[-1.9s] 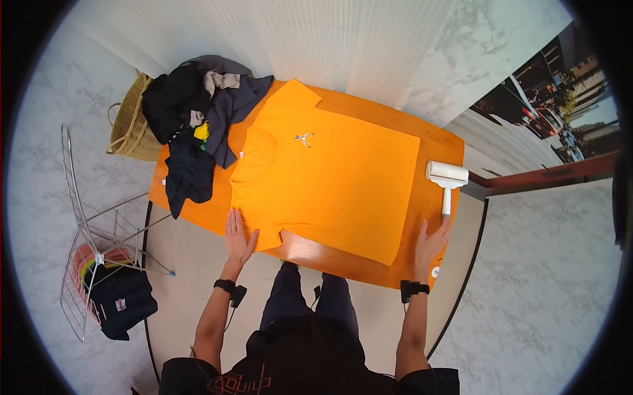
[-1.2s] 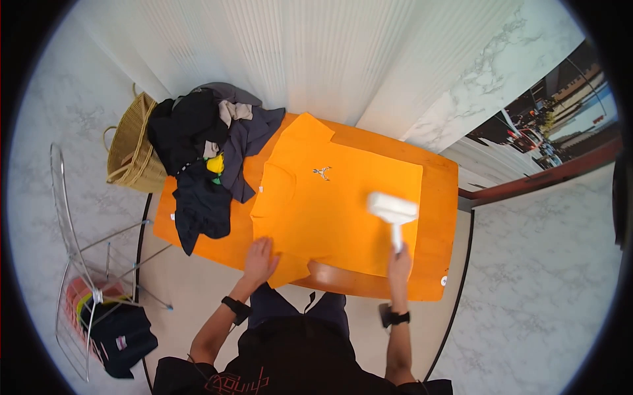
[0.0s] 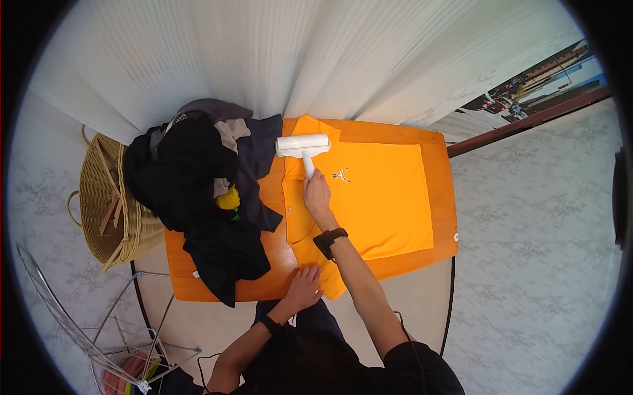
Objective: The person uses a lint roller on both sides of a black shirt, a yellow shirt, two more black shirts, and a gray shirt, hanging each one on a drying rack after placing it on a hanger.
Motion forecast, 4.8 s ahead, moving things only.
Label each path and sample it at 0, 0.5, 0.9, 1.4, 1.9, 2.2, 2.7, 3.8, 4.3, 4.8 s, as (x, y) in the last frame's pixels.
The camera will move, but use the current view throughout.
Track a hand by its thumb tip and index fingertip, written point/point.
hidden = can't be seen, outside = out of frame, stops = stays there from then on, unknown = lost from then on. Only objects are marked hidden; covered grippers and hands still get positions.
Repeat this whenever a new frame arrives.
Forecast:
white lint roller: (304, 149) (320, 232) (329, 282) (343, 223) (332, 147) (339, 185) (347, 284) (355, 148) (387, 236) (398, 267)
left hand: (321, 290)/(318, 268) (282, 256)/(277, 236) (286, 246)/(285, 222) (310, 282)/(314, 263) (314, 285)/(317, 270) (308, 276)/(305, 252) (300, 261)/(297, 236) (343, 282)/(342, 265) stops
right hand: (306, 176)/(315, 176) (323, 262)/(332, 255) (330, 308)/(339, 303) (341, 256)/(350, 250) (334, 176)/(342, 174) (344, 218)/(351, 213) (345, 311)/(354, 306) (357, 173)/(362, 173) (386, 264)/(392, 256) (392, 294)/(399, 288)

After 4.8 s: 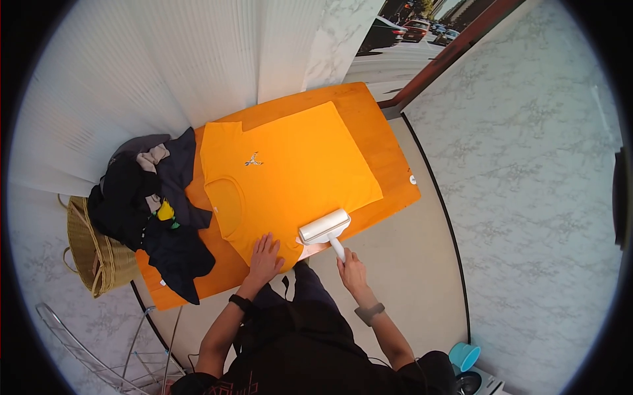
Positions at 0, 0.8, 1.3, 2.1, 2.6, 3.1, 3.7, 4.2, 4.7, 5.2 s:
white lint roller: (326, 229) (311, 177) (290, 136) (316, 186) (338, 234) (329, 181) (296, 115) (338, 199) (364, 192) (335, 120)
left hand: (283, 260)/(278, 241) (308, 248)/(304, 231) (314, 248)/(309, 235) (313, 254)/(311, 236) (308, 252)/(305, 238) (326, 246)/(320, 226) (327, 246)/(323, 226) (314, 238)/(305, 222) (336, 238)/(330, 217) (343, 236)/(337, 218)
right hand: (339, 259)/(345, 251) (324, 203)/(331, 197) (302, 157)/(309, 153) (331, 212)/(337, 204) (351, 262)/(357, 253) (341, 207)/(347, 200) (307, 135)/(314, 132) (353, 225)/(358, 217) (372, 219)/(377, 213) (343, 140)/(349, 138)

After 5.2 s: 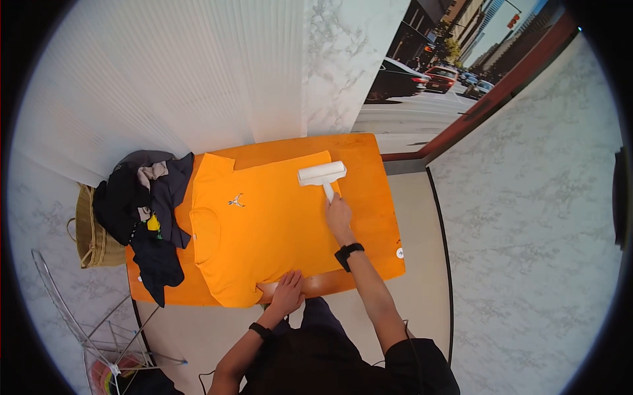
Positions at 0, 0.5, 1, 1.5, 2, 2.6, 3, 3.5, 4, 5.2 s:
white lint roller: (323, 176) (323, 173) (349, 278) (376, 224) (372, 213) (372, 213) (372, 213) (372, 213) (374, 212) (222, 285)
yellow T-shirt: (265, 222) (265, 222) (265, 222) (265, 222) (263, 223) (258, 216) (255, 210) (244, 215) (248, 219) (248, 219)
left hand: (303, 295)/(301, 277) (305, 295)/(301, 276) (304, 296)/(302, 275) (231, 277)/(215, 260) (234, 252)/(221, 234) unknown
right hand: (326, 199)/(334, 198) (332, 199)/(339, 197) (356, 306)/(364, 299) (374, 254)/(381, 252) (314, 227)/(323, 207) unknown

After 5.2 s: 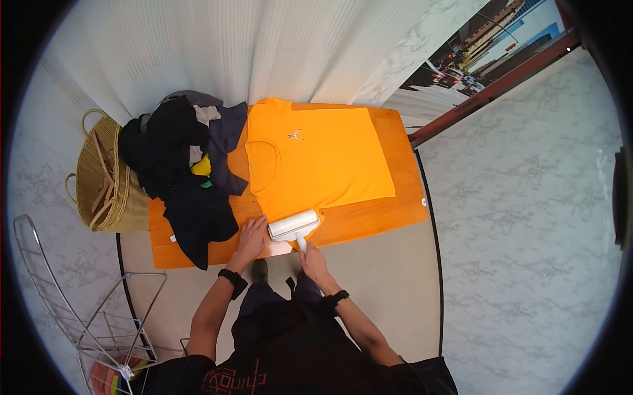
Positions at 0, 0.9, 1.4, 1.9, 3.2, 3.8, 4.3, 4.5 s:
white lint roller: (295, 227) (312, 235) (317, 221) (327, 237) (412, 175) stops
left hand: (259, 238)/(266, 220) (262, 238)/(266, 220) (262, 238)/(266, 220) (262, 238)/(266, 220) (324, 214)/(313, 200) unknown
right hand: (301, 249)/(307, 248) (315, 254)/(321, 254) (318, 243)/(324, 243) (330, 255)/(335, 255) (388, 188)/(392, 187) (394, 187)/(395, 190) (378, 205)/(378, 190) (379, 208)/(377, 192)

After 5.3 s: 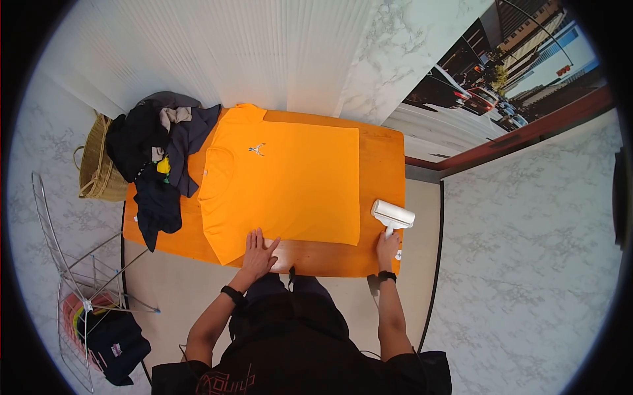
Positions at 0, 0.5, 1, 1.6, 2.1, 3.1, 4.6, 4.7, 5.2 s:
white lint roller: (393, 217) (293, 205) (284, 223) (298, 246) (316, 214) (386, 204) stops
yellow T-shirt: (279, 183) (279, 183) (279, 183) (279, 183) (279, 183) (282, 180) (278, 221) (277, 223) (278, 214)
left hand: (276, 258)/(278, 237) (278, 260)/(282, 239) (270, 255)/(270, 238) (255, 238)/(241, 218) unknown
right hand: (382, 231)/(392, 232) (297, 227)/(303, 223) (289, 237)/(298, 238) (303, 261)/(311, 263) (316, 229)/(322, 232) (378, 220)/(388, 223) (327, 207)/(340, 195) (315, 220)/(328, 203) (318, 204)/(331, 188)

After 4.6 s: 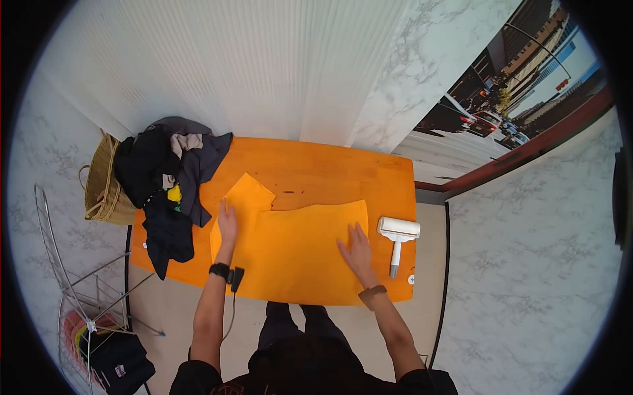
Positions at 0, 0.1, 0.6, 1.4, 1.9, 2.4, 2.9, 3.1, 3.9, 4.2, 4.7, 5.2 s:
white lint roller: (399, 232) (399, 232) (399, 232) (399, 231) (289, 188) (254, 159) (265, 169) (272, 164) (279, 193) (258, 195) (217, 186) (303, 191)
yellow T-shirt: (294, 252) (292, 254) (293, 244) (291, 235) stops
left hand: (228, 206)/(225, 201) (248, 224)/(235, 209) (258, 215)/(248, 196) (245, 218)/(231, 201) (242, 210)/(225, 186) stops
right hand: (344, 237)/(355, 225) (331, 251)/(343, 234) (333, 235)/(346, 218) (394, 253)/(403, 254) (284, 217)/(290, 218) (241, 178)/(250, 184) (255, 188)/(264, 194) (263, 183)/(271, 189) (297, 204)/(302, 200) (276, 200)/(280, 196) (234, 191)/(239, 186) (325, 193)/(330, 192)

